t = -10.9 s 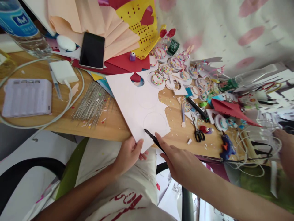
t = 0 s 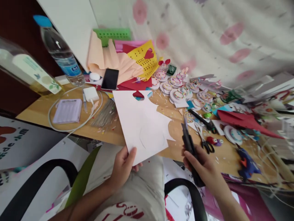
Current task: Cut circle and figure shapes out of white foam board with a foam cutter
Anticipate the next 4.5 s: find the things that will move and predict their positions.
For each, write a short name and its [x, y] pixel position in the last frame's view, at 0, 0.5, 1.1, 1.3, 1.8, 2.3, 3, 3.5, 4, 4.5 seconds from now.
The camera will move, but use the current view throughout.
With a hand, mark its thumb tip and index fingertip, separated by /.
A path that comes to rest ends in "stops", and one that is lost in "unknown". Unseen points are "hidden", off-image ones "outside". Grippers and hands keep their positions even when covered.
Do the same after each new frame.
white foam board with drawn circles: [140, 124] [140, 119] [148, 113] [147, 112] [147, 111] [147, 111] [148, 111] [152, 113] [152, 115] [151, 116]
black utility knife: [192, 153] [162, 160] [161, 154] [161, 153] [160, 154] [158, 152] [152, 151] [158, 155] [160, 154] [161, 155]
left hand: [138, 147]/[138, 154] [135, 141]/[132, 147] [136, 131]/[136, 135] [136, 132]/[136, 135] [136, 132]/[134, 138] [136, 132]/[134, 137] [135, 132]/[132, 138] [137, 134]/[135, 137] stops
right hand: [185, 152]/[184, 149] [166, 169]/[158, 148] [165, 163]/[160, 141] [164, 162]/[160, 140] [164, 163]/[160, 140] [163, 163]/[158, 141] [163, 166]/[152, 143] [175, 173]/[157, 145] [172, 167]/[156, 144] [173, 165]/[158, 145]

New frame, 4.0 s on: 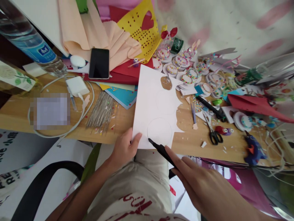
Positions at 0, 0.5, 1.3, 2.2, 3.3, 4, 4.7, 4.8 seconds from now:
white foam board with drawn circles: [155, 109] [155, 111] [155, 110] [158, 108] [151, 115] stops
black utility knife: [169, 158] [170, 158] [168, 158] [167, 156] hidden [171, 164] [170, 164] [169, 163]
left hand: [140, 133]/[139, 137] [140, 133]/[138, 138] [141, 134]/[140, 138] [140, 135]/[139, 141] [142, 153]/[160, 127] [159, 123]/[165, 111] stops

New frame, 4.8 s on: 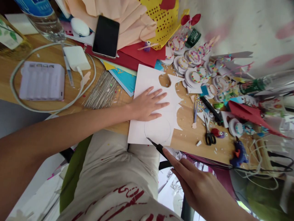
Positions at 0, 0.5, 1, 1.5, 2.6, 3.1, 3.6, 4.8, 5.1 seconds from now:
white foam board with drawn circles: [154, 107] [154, 107] [154, 107] hidden [155, 105] [158, 107] [156, 113] [161, 115] [167, 118]
black utility knife: [167, 156] [167, 157] [171, 160] [180, 158] [197, 139] [239, 136] [228, 140] [171, 112] [183, 114]
right hand: [184, 172]/[166, 149] [187, 176]/[165, 150] [196, 183]/[168, 154] [207, 176]/[173, 154] [214, 140]/[189, 139] [241, 146]/[235, 122] [231, 152]/[226, 127] [171, 120]/[167, 110] [184, 121]/[178, 113]

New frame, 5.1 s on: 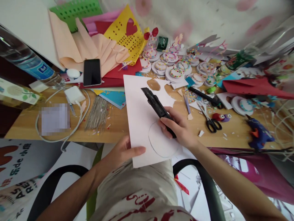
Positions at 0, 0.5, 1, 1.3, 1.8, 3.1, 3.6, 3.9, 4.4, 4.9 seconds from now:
white foam board with drawn circles: [148, 120] [132, 90] [86, 104] [115, 117] [115, 117] [119, 120] [129, 121] [135, 122] [143, 123] [141, 118]
black utility knife: [160, 112] [177, 108] [187, 121] [181, 151] [170, 148] [174, 150] [209, 150] [193, 150] [163, 138] [150, 130]
left hand: [145, 148]/[148, 135] [149, 150]/[151, 141] [148, 149]/[148, 147] [144, 136]/[145, 150] [144, 137]/[145, 151] [142, 144]/[141, 166] unknown
right hand: [161, 118]/[157, 112] [178, 122]/[176, 106] [187, 137]/[184, 110] [187, 160]/[176, 137] [175, 156]/[165, 136] [190, 162]/[167, 141] [216, 165]/[201, 130] [198, 156]/[182, 133] [172, 144]/[157, 131] [163, 133]/[143, 128]

